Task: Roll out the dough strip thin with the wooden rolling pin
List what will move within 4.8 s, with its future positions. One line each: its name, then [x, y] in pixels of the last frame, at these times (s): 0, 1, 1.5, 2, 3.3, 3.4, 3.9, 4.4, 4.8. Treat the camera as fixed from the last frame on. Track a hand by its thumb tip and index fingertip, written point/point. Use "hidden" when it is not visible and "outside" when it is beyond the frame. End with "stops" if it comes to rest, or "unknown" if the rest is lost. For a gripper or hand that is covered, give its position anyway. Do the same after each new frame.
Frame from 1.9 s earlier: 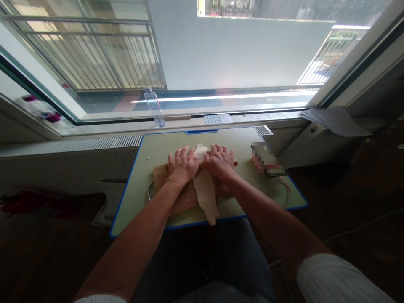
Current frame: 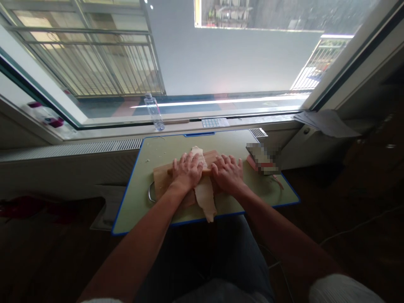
wooden rolling pin: [203, 172] [194, 176] [193, 168] [191, 168] [200, 167] [200, 167] [202, 162] [200, 165] [200, 167]
left hand: [201, 163]/[198, 154] [189, 173]/[186, 163] [181, 161]/[181, 156] [181, 159]/[181, 156] [194, 155]/[193, 149] [195, 153]/[193, 148] [198, 143]/[197, 138] [197, 147]/[196, 144] [193, 154]/[193, 149]
right hand: [213, 164]/[216, 157] [195, 158]/[197, 150] [186, 148]/[193, 143] [186, 144]/[195, 143] [206, 159]/[212, 151] [206, 157]/[212, 149] [207, 146]/[214, 142] [208, 153]/[214, 147] [207, 159]/[212, 152]

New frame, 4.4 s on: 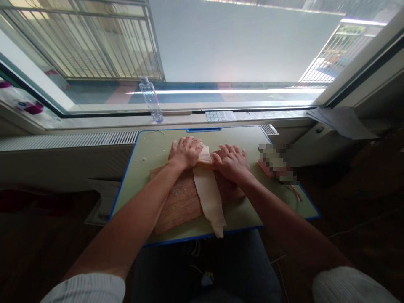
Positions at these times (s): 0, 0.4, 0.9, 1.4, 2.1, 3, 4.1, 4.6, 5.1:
wooden rolling pin: [205, 166] [204, 168] [204, 158] [204, 157] [205, 170] [199, 156] [211, 178] [222, 174] [221, 175]
left hand: [202, 146]/[201, 141] [197, 154]/[197, 147] [198, 136]/[195, 135] [198, 134]/[194, 136] [194, 164]/[191, 155] [190, 139]/[189, 140] [212, 218]/[211, 197] [221, 231]/[222, 217] [203, 216]/[205, 212]
right hand: [215, 154]/[220, 146] [214, 161]/[218, 152] [212, 142]/[218, 138] [213, 140]/[220, 138] [216, 163]/[220, 155] [204, 138]/[213, 135] [230, 184]/[226, 176] [238, 184]/[237, 176] [237, 185]/[236, 177]

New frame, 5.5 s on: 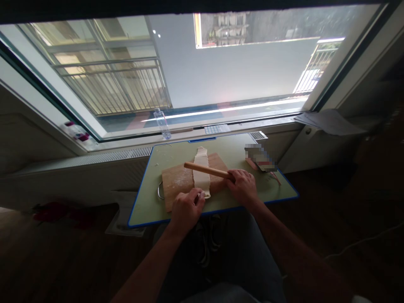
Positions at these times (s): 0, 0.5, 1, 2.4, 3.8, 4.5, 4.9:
wooden rolling pin: [214, 172] [214, 170] [209, 170] [202, 178] [203, 183] [202, 186] [202, 187]
pale dough strip: [202, 176] [194, 169] [199, 168] [202, 168] [204, 171] stops
left hand: [200, 194]/[201, 193] [180, 184]/[182, 182] [201, 195]/[200, 184] [191, 169]/[191, 162] [191, 172]/[189, 166] [189, 174]/[189, 170] [192, 176]/[188, 180]
right hand: [227, 178]/[226, 173] [228, 177]/[228, 172] [219, 176]/[220, 173] [214, 167]/[217, 158] [213, 171]/[217, 163] [215, 177]/[217, 176] [216, 179]/[217, 180]

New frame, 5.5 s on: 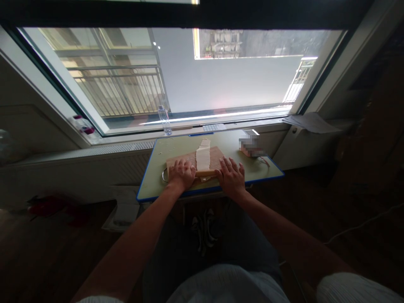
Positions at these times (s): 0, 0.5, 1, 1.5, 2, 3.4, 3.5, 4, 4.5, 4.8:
wooden rolling pin: [203, 174] [203, 171] [201, 167] [203, 171] [201, 167] [201, 167] [201, 167] [201, 170] [200, 165] [201, 169]
left hand: [192, 167]/[191, 168] [195, 163]/[194, 158] [195, 158]/[194, 152] [195, 163]/[195, 158] [195, 158]/[194, 151] [195, 155]/[193, 151] [195, 155]/[193, 152] [195, 160]/[193, 155] [194, 151]/[191, 148] [195, 158]/[192, 155]
right hand: [218, 170]/[219, 160] [216, 164]/[219, 158] [213, 158]/[216, 157] [216, 164]/[218, 160] [211, 157]/[214, 148] [212, 157]/[214, 150] [212, 157]/[214, 150] [214, 161]/[215, 154] [210, 154]/[213, 148] [212, 161]/[216, 153]

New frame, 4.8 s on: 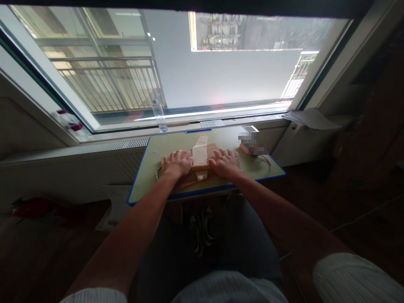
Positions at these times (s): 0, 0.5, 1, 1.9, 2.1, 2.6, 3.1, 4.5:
left hand: [191, 157]/[189, 153] [191, 146]/[187, 144] [192, 153]/[189, 150] [192, 150]/[188, 148] [192, 156]/[189, 153] [192, 146]/[187, 145] [192, 154]/[189, 152] [192, 155]/[190, 152]
right hand: [210, 159]/[214, 151] [206, 149]/[212, 146] [208, 156]/[215, 148] [208, 154]/[213, 147] [209, 158]/[214, 151] [205, 148]/[212, 145] [208, 157]/[212, 151] [207, 157]/[213, 149]

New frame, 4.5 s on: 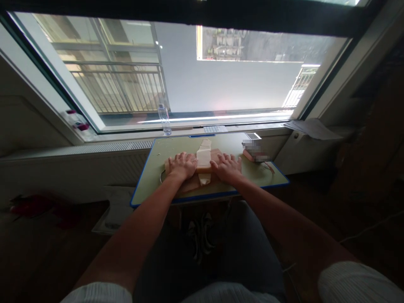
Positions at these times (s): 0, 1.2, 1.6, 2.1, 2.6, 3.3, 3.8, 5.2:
wooden rolling pin: [201, 170] [202, 170] [200, 163] [201, 166] [202, 169] [200, 162] [202, 174] [202, 167]
left hand: [196, 159]/[194, 156] [196, 159]/[192, 156] [196, 147]/[191, 146] [196, 152]/[192, 151] [195, 159]/[193, 156] [193, 146]/[189, 147] [195, 165]/[192, 160] [197, 159]/[195, 155]
right hand: [211, 162]/[217, 155] [212, 161]/[217, 155] [208, 149]/[216, 146] [209, 155]/[217, 150] [211, 160]/[218, 155] [207, 148]/[215, 147] [214, 168]/[220, 161] [211, 159]/[216, 154]

